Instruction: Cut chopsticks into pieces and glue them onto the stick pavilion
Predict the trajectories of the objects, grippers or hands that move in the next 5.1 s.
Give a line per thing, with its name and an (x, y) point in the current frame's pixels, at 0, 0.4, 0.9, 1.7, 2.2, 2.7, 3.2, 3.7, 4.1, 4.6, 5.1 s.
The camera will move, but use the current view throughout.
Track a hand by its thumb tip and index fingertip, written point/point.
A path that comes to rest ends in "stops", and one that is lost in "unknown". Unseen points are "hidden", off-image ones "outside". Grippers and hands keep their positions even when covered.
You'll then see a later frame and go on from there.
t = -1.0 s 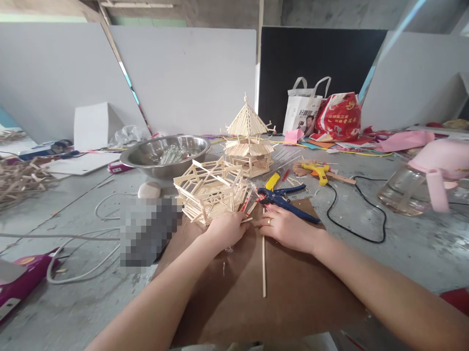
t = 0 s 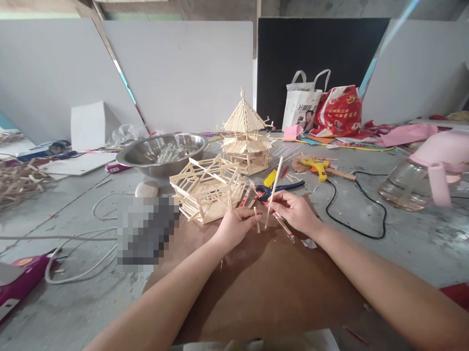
long bare wooden chopstick: (273, 192) (262, 195) (261, 198) (270, 196) stops
short wooden stick piece: (256, 219) (259, 220) (260, 219) (189, 158) (191, 162) stops
left hand: (261, 216)/(264, 217) (263, 218)/(266, 222) (264, 219)/(266, 224) (196, 161)/(197, 167) (199, 166)/(198, 166) (200, 170)/(200, 167) (199, 173)/(201, 173) stops
right hand: (271, 205)/(270, 203) (263, 210)/(262, 207) (261, 212)/(259, 211) (267, 208)/(266, 211) stops

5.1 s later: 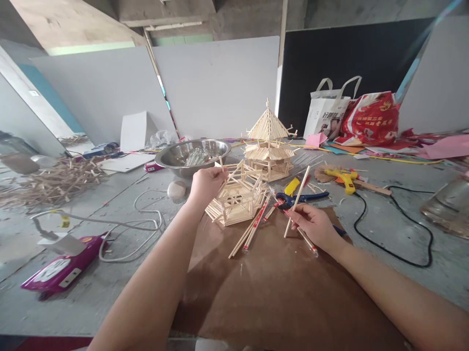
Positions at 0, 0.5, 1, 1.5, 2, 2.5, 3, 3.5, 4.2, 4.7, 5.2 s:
blue-handled cutter: (298, 200) (298, 200) (298, 200) (298, 200) (298, 200) (298, 200) (298, 200) (298, 200) (314, 177) (309, 184) (335, 189)
long bare wooden chopstick: (296, 202) (296, 202) (285, 201) (283, 203) (280, 208) (282, 195) (280, 227) stops
short wooden stick piece: (222, 166) (222, 165) (222, 166) (222, 166) (247, 176) (275, 221) (270, 220) (272, 226) (269, 214) stops
left hand: (228, 174)/(227, 178) (227, 174)/(227, 176) (228, 174)/(226, 176) (228, 172)/(227, 175) (253, 178)/(254, 173) (283, 227)/(284, 210) (279, 221)/(276, 222) (280, 222)/(279, 231) (277, 218)/(279, 216) (274, 221)/(270, 210) (286, 231)/(283, 228)
right hand: (291, 213)/(289, 216) (290, 215)/(288, 218) (284, 223)/(288, 230) (284, 223)/(288, 229) (284, 221)/(289, 227) (290, 210)/(290, 215) (294, 214)/(291, 217) (300, 210)/(301, 211) (319, 193)/(323, 193) (311, 205)/(314, 213) (322, 210)/(300, 198)

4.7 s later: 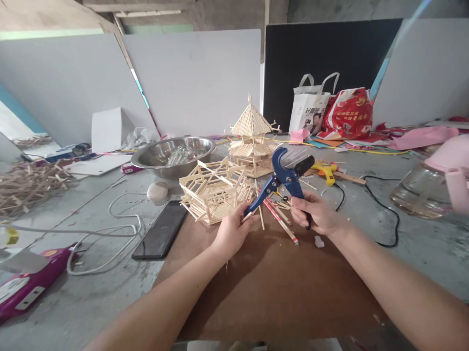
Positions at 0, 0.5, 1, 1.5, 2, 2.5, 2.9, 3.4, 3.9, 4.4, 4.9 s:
blue-handled cutter: (284, 179) (304, 183) (276, 203) (270, 212) stops
left hand: (257, 218)/(254, 207) (269, 227)/(267, 224) (254, 213)/(256, 218) (257, 217)/(261, 218) (258, 218)/(263, 222) (257, 217)/(258, 227) (258, 216)/(259, 224) (259, 216)/(261, 221) (258, 215)/(261, 219) (256, 214)/(260, 213) (259, 215)/(259, 224)
right hand: (292, 200)/(296, 207) (300, 204)/(281, 194) (278, 218)/(277, 194) (274, 226)/(270, 203) (273, 228)/(269, 207) (273, 226)/(268, 208) (278, 224)/(268, 207) (275, 224)/(272, 211) (277, 222)/(274, 213) (276, 221)/(275, 212) (276, 223)/(271, 209)

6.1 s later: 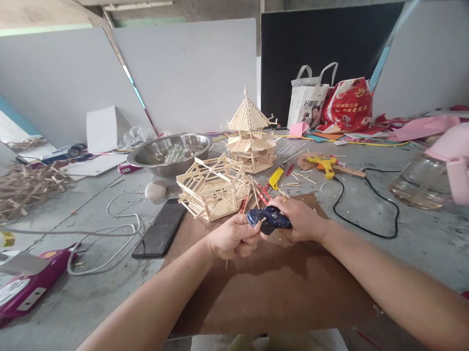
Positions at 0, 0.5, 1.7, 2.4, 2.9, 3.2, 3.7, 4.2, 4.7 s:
blue-handled cutter: (270, 218) (269, 214) (267, 208) (269, 215) (270, 204) (284, 183) (289, 190) (296, 196) (296, 196)
short wooden stick piece: (258, 225) (254, 221) hidden hidden (256, 209) (250, 218) stops
left hand: (259, 228)/(259, 238) (258, 222)/(260, 231) (258, 213)/(260, 221) (257, 223)/(261, 232) (258, 210)/(259, 220) (256, 208)/(261, 213) (260, 212)/(257, 214) (260, 213)/(256, 214) (259, 214)/(255, 219)
right hand: (279, 228)/(268, 210) (282, 224)/(273, 212) (277, 219)/(269, 204) (280, 225)/(272, 213) (277, 213)/(279, 207) (285, 195)/(293, 184) (286, 196)/(300, 184) (262, 222)/(270, 220) (272, 219)/(275, 219)

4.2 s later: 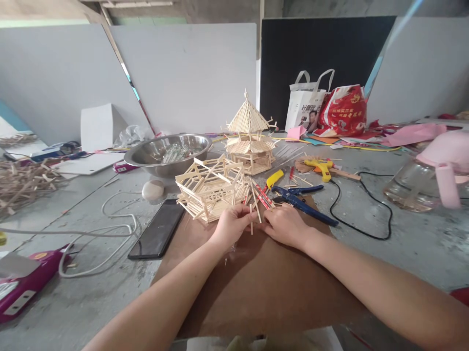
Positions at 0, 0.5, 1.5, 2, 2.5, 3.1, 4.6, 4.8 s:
short wooden stick piece: (251, 219) (252, 221) (236, 209) (253, 206) (253, 206) (208, 165) (201, 160) (203, 160)
short wooden stick piece: hidden hidden hidden hidden hidden (270, 176) (255, 216) (255, 217)
chopstick pair in red-printed wrapper: hidden hidden (245, 202) (228, 211) stops
left hand: (259, 214)/(255, 216) (258, 215)/(254, 221) (240, 201)/(235, 211) (254, 214)/(252, 217) (253, 217)/(256, 215) (213, 174)/(212, 178) (206, 166)/(206, 167) (206, 166)/(207, 168)
right hand: (261, 223)/(268, 221) (271, 220)/(274, 221) (281, 215)/(283, 216) (261, 187)/(261, 188) (250, 193)/(252, 188) (276, 194)/(278, 196) (272, 227)/(272, 228) (272, 227)/(271, 228)

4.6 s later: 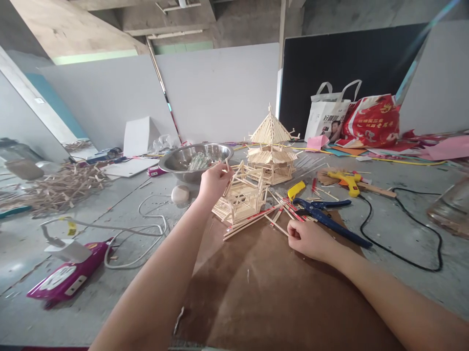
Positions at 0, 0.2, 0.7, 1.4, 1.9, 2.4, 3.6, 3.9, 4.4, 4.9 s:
short wooden stick piece: (228, 168) (229, 168) (229, 168) (223, 146) (279, 228) (288, 239) (287, 233) (287, 232) (287, 234) (287, 236)
short wooden stick piece: (277, 226) (277, 226) (277, 227) (273, 232) (288, 228) (292, 236) (290, 230) (290, 229) (290, 231) (290, 233)
left hand: (232, 173)/(232, 174) (232, 173)/(232, 175) (233, 173)/(233, 176) (231, 157)/(231, 163) (286, 234)/(283, 244) (298, 244)/(301, 245) (295, 238)/(293, 246) (293, 237)/(294, 245) (296, 239)/(294, 247) (297, 244)/(292, 250)
right hand: (295, 239)/(296, 240) (295, 239)/(294, 240) (295, 240)/(295, 241) (293, 237)/(294, 240) (296, 218)/(298, 218) (295, 219)/(288, 220) (290, 226)/(287, 230) (290, 225)/(282, 228) (290, 228)/(287, 232) (292, 235)/(290, 237)

